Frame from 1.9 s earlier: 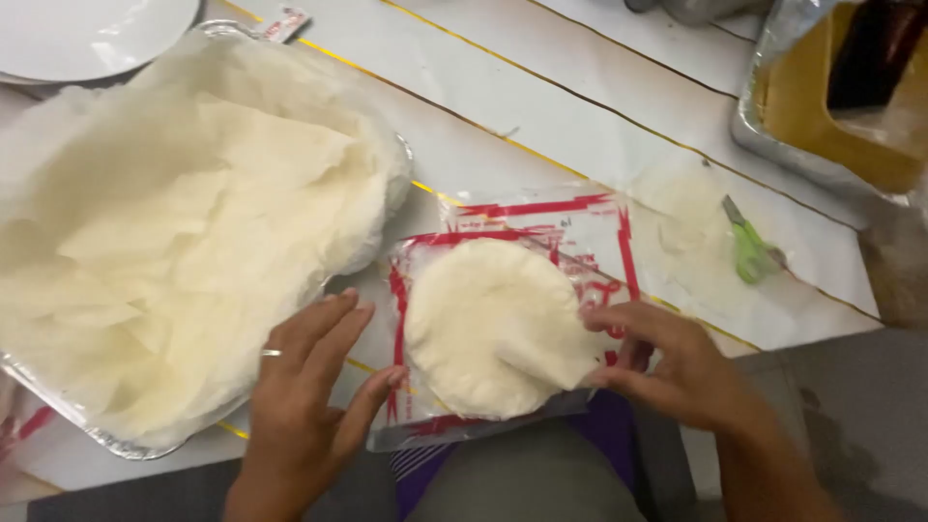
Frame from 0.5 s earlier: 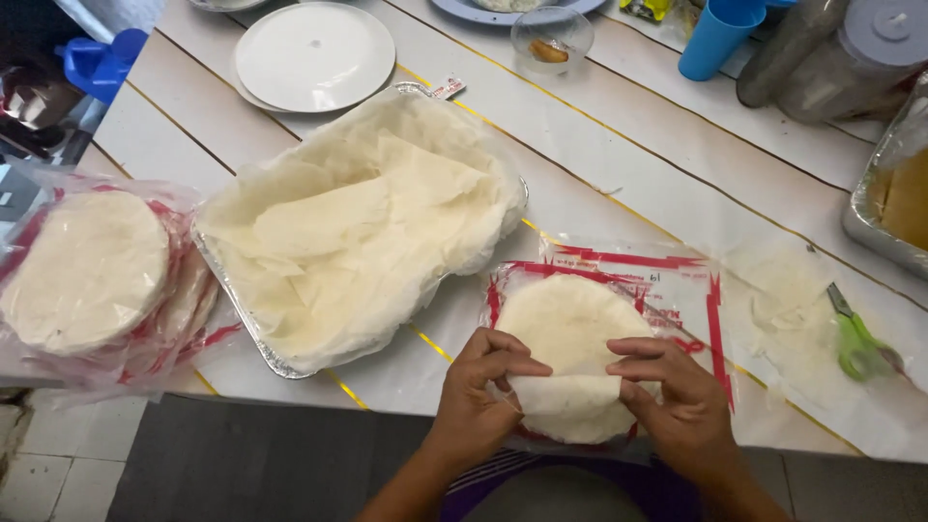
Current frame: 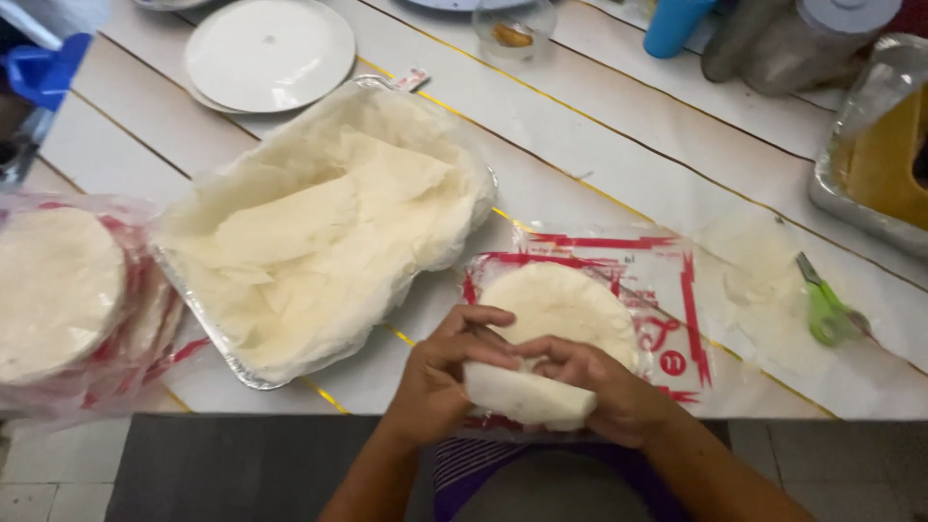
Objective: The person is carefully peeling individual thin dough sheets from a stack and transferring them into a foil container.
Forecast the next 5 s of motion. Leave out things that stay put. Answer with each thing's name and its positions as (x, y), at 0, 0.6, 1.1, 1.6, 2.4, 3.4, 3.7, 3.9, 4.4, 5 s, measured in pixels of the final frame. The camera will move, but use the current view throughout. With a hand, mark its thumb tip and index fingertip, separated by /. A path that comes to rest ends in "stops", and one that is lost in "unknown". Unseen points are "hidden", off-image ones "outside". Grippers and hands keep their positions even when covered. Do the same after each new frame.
thin translucent dough sheet: (529, 391) (528, 354) (546, 335) (555, 337) (563, 332) (524, 273) (491, 202) (467, 177) (414, 84) (363, 98)
creased thin dough sheet: (283, 220) (283, 220) (283, 220) (283, 220) (283, 220) (293, 219) (283, 203) (277, 187) (265, 169) (275, 163)
left hand: (514, 385)/(512, 367) (466, 340)/(489, 333) (500, 380)/(489, 342) (493, 338)/(490, 314) (402, 362)/(410, 354) (280, 259)/(272, 221) (247, 204)/(244, 187) (229, 189)/(231, 172) (203, 160)/(202, 147) (227, 201)/(239, 201)
right hand: (545, 385)/(507, 357) (554, 315)/(554, 316) (569, 280)/(573, 280) (584, 298)/(582, 291) (594, 295)/(594, 293) (546, 226)/(549, 215) (495, 153)/(500, 148) (458, 126)/(463, 119) (391, 7)/(405, 5) (333, 43)/(336, 33)

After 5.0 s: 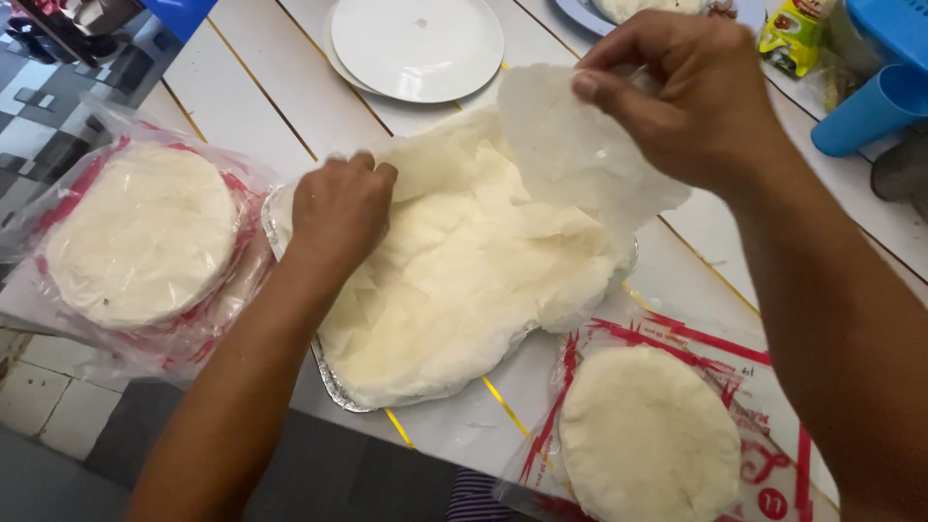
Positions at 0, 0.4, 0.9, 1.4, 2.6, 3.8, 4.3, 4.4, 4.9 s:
thin translucent dough sheet: (583, 148) (512, 167) (472, 181) (467, 187) (459, 178) stops
creased thin dough sheet: (418, 164) (410, 169) (410, 169) (410, 169) (410, 169) (357, 196) (364, 189) stops
left hand: (360, 191)/(370, 193) (425, 203)/(413, 140) (416, 189)/(404, 185) (415, 169)/(404, 172) (399, 259)/(404, 232) (339, 203)/(330, 153) (331, 159)/(333, 148) (328, 154)/(328, 142) (373, 230)/(338, 184)
right hand: (574, 81)/(584, 72) (491, 130)/(492, 127) (457, 139)/(454, 134) (485, 142)/(478, 128) (437, 183)/(423, 152) (413, 239)/(416, 241) (430, 262)/(430, 261) stops

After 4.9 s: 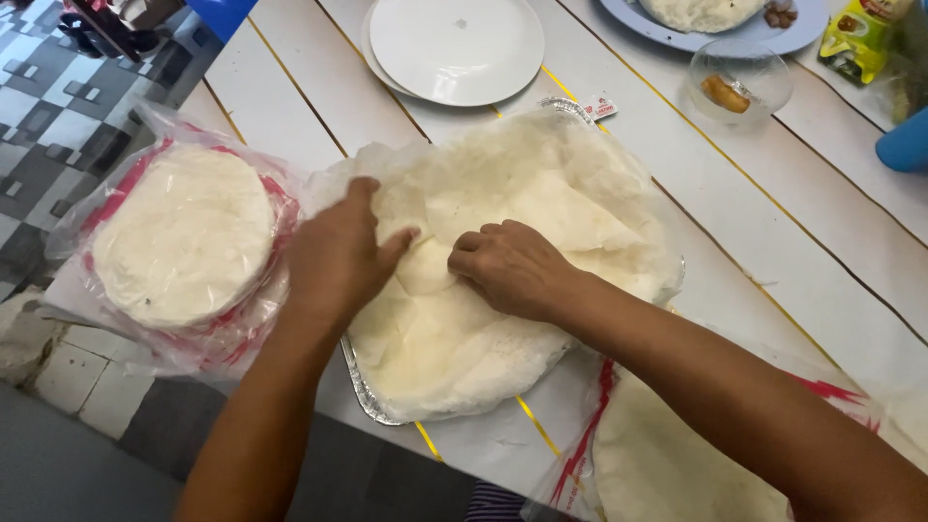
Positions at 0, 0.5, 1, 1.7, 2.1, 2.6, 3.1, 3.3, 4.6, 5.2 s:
left hand: (407, 239)/(373, 191) (401, 231)/(381, 193) (405, 211)/(400, 176) (386, 191)/(393, 166) (372, 203)/(375, 178) (374, 218)/(377, 193) (375, 232)/(359, 212) (376, 248)/(360, 225) (477, 422)/(457, 406) outside
right hand: (462, 274)/(460, 272) (467, 275)/(462, 272) (488, 262)/(474, 229) (465, 278)/(451, 263) (477, 261)/(472, 258) (480, 298)/(476, 267) (471, 257)/(476, 198) (468, 254)/(473, 194) outside outside

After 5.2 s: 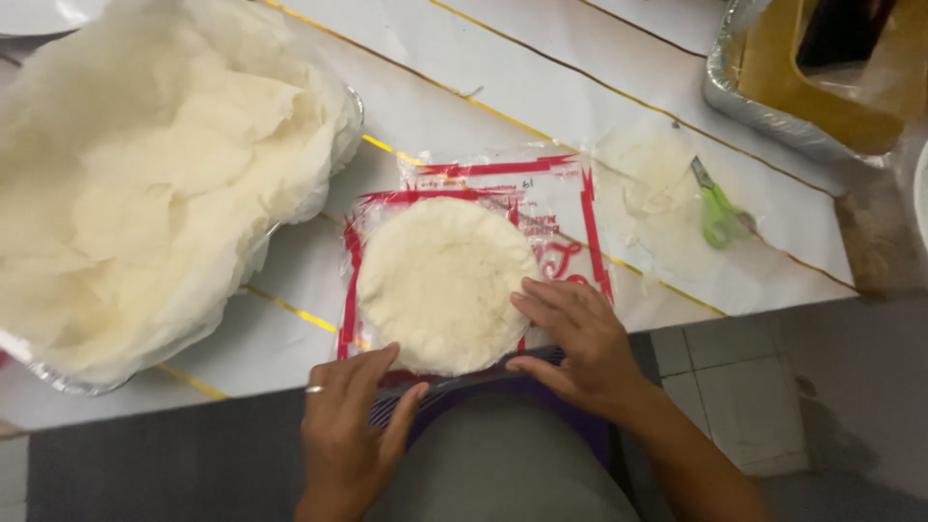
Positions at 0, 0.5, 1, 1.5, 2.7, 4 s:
left hand: (420, 385)/(396, 352) (417, 390)/(396, 361) (410, 391)/(390, 366) (412, 403)/(391, 374) (378, 350)/(361, 316) (624, 219)/(626, 216)
right hand: (506, 362)/(516, 300) (468, 375)/(463, 341) (468, 376)/(465, 350) (463, 369)/(467, 348) (458, 366)/(457, 349) (548, 370)/(545, 358)

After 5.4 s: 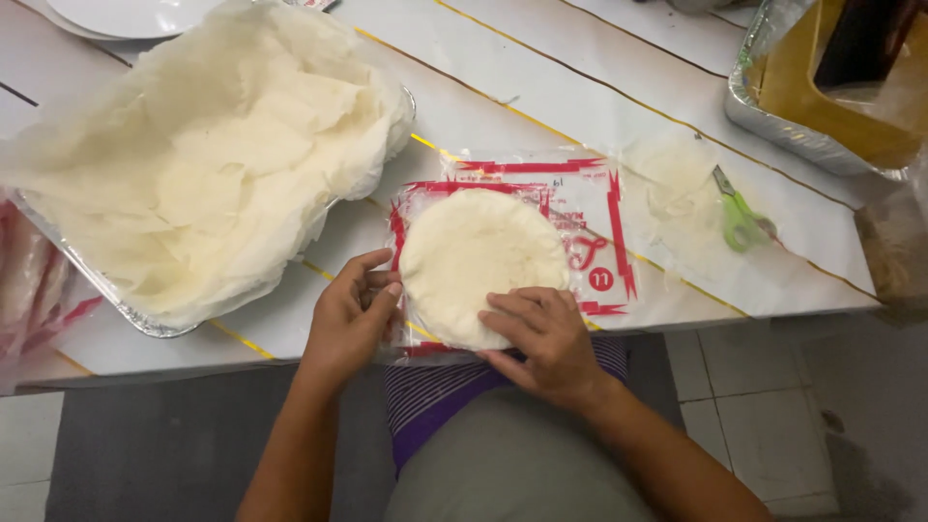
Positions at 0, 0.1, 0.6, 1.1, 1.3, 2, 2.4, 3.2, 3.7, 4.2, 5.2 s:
round stack of dough sheets: (483, 268) (484, 264) (498, 249) (499, 248) (500, 249) (497, 268) (492, 279) (500, 278) stops
clear plastic wrapper with red print: (473, 273) (474, 269) (490, 255) (493, 251) (493, 253) (482, 284) (478, 293) (488, 294) stops
left hand: (393, 289)/(390, 257) (394, 285)/(391, 253) (423, 298)/(405, 253) (422, 267)/(406, 229) (411, 254)/(400, 225) (440, 299)/(415, 253) (435, 302)/(417, 266) stops
right hand: (481, 348)/(480, 316) (485, 342)/(485, 318) (516, 314)/(529, 271) (526, 309)/(556, 247) (532, 306)/(560, 242) (534, 326)/(545, 261) (506, 341)/(517, 273) (562, 279)/(547, 263) (547, 349)/(553, 309) (520, 350)/(527, 332) (526, 356)/(531, 332)

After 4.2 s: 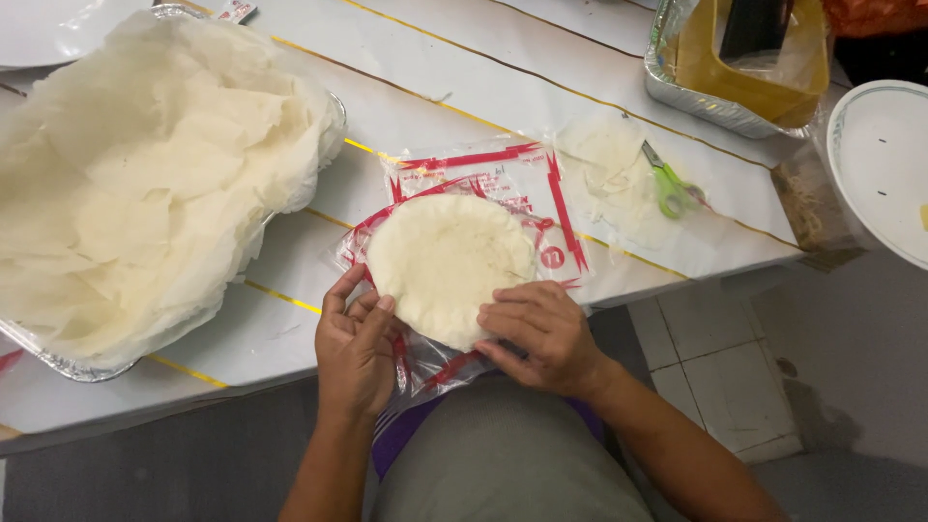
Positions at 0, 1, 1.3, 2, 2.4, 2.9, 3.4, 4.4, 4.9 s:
round stack of dough sheets: (451, 271) (451, 272) (450, 273) (440, 280) (438, 280) (439, 279) (449, 268) (443, 247) (443, 247)
clear plastic wrapper with red print: (441, 289) (442, 289) (441, 290) (434, 299) (434, 297) (435, 297) (439, 285) (434, 257) (435, 260)
left hand: (390, 301)/(359, 270) (392, 303)/(360, 271) (393, 306)/(361, 273) (389, 318)/(368, 279) (388, 317)/(371, 279) (387, 316)/(373, 279) (400, 298)/(369, 263) (490, 342)/(476, 285) (352, 321)/(322, 292)
right hand: (475, 342)/(479, 323) (480, 347)/(482, 322) (478, 347)/(476, 324) (467, 355)/(467, 308) (466, 351)/(467, 300) (466, 346)/(466, 300) (475, 350)/(473, 306) (520, 332)/(520, 310) (546, 242)/(546, 213)

